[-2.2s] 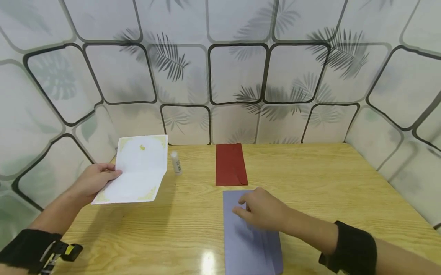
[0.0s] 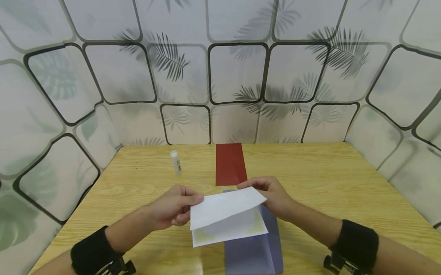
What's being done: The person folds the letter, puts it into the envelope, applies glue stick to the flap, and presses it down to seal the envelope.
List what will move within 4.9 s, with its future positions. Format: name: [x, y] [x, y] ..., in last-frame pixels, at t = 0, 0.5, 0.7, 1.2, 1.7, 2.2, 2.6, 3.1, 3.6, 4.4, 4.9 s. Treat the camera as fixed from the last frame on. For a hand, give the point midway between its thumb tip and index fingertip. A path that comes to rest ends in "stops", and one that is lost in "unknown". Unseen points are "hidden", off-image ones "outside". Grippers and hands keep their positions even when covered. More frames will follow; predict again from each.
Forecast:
white letter with gold border: [228, 215] [230, 223] [232, 229] [228, 229] [226, 244] [219, 219] [233, 211] [231, 195] [253, 179] [261, 174] [258, 184]
lavender envelope: [253, 246] [253, 246] [253, 246] [253, 246] [253, 246] [253, 246] [253, 246] [253, 246] [253, 246] [253, 230] [252, 236]
left hand: [204, 202] [208, 207] [211, 210] [204, 212] [217, 224] [211, 202] [222, 204] [221, 193] [224, 209] [242, 216] [232, 220]
right hand: [242, 190] [235, 192] [226, 201] [240, 202] [228, 208] [242, 202] [236, 183] [238, 193] [260, 176] [267, 171] [266, 179]

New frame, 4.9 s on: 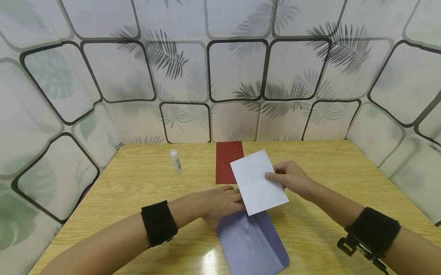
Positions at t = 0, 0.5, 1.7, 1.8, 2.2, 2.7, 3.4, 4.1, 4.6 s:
white letter with gold border: [258, 183] [257, 187] [257, 208] [256, 210] [255, 214] [254, 212] [254, 215] [253, 216] [254, 222]
right hand: [266, 178] [265, 184] [254, 198] [251, 199] [244, 204] [249, 204] [249, 211] [250, 207] [248, 196]

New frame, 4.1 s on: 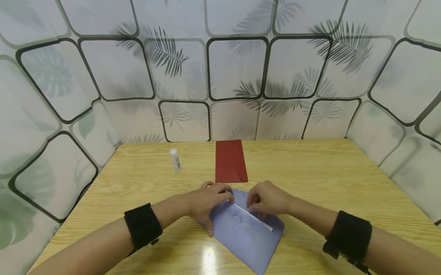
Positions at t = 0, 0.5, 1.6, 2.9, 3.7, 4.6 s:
white letter with gold border: [253, 216] [254, 222] [253, 227] stops
white glue stick: [176, 160] [176, 160] [176, 160] [196, 164] [234, 186] [235, 190]
translucent glue stick cap: [173, 151] [173, 151] [173, 151] [187, 158] [224, 183] [225, 187]
left hand: [224, 219] [225, 221] [221, 191] [193, 160] [231, 185] [231, 190]
right hand: [250, 207] [247, 196] [252, 204] [252, 181] [230, 189] [233, 195]

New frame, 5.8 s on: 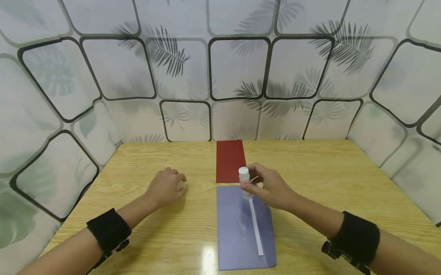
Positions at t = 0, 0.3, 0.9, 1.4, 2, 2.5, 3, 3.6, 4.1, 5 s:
white glue stick: [245, 182] [244, 181] [231, 197] [233, 191] [231, 197] [231, 193] [232, 193] [231, 200] [238, 192] [244, 192]
left hand: [185, 184] [189, 185] [232, 199] [231, 198] [230, 197] [232, 197] [234, 195] [237, 203] [236, 205] [228, 223]
right hand: [241, 180] [240, 180] [228, 192] [232, 190] [227, 193] [230, 192] [229, 190] [229, 197] [234, 189] [241, 192]

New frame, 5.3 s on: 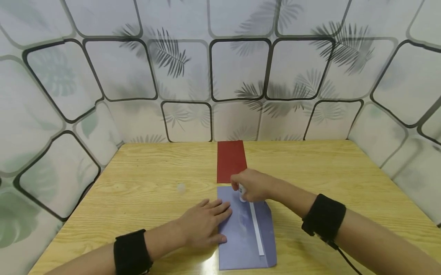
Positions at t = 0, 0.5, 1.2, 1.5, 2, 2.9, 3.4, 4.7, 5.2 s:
white glue stick: [243, 192] [244, 198] [250, 234] [248, 228] [243, 202] [242, 207] [246, 226] [241, 187] [236, 191]
right hand: [240, 193] [241, 202] [249, 238] [247, 232] [241, 205] [239, 210] [244, 229] [235, 183] [236, 191]

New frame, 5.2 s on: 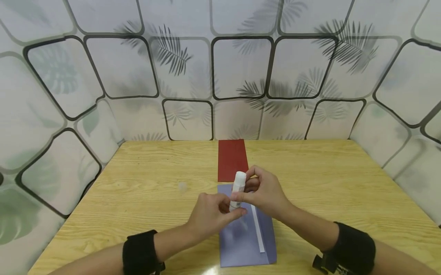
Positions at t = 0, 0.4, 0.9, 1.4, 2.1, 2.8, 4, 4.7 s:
translucent glue stick cap: [183, 186] [183, 186] [183, 186] [183, 186] [183, 186] [183, 186] [217, 186] [222, 195]
left hand: [240, 212] [245, 214] [245, 214] [243, 211] [243, 212] [226, 202] [220, 188] [226, 199]
right hand: [237, 190] [237, 189] [240, 189] [236, 186] [239, 186] [234, 186] [234, 192] [230, 199]

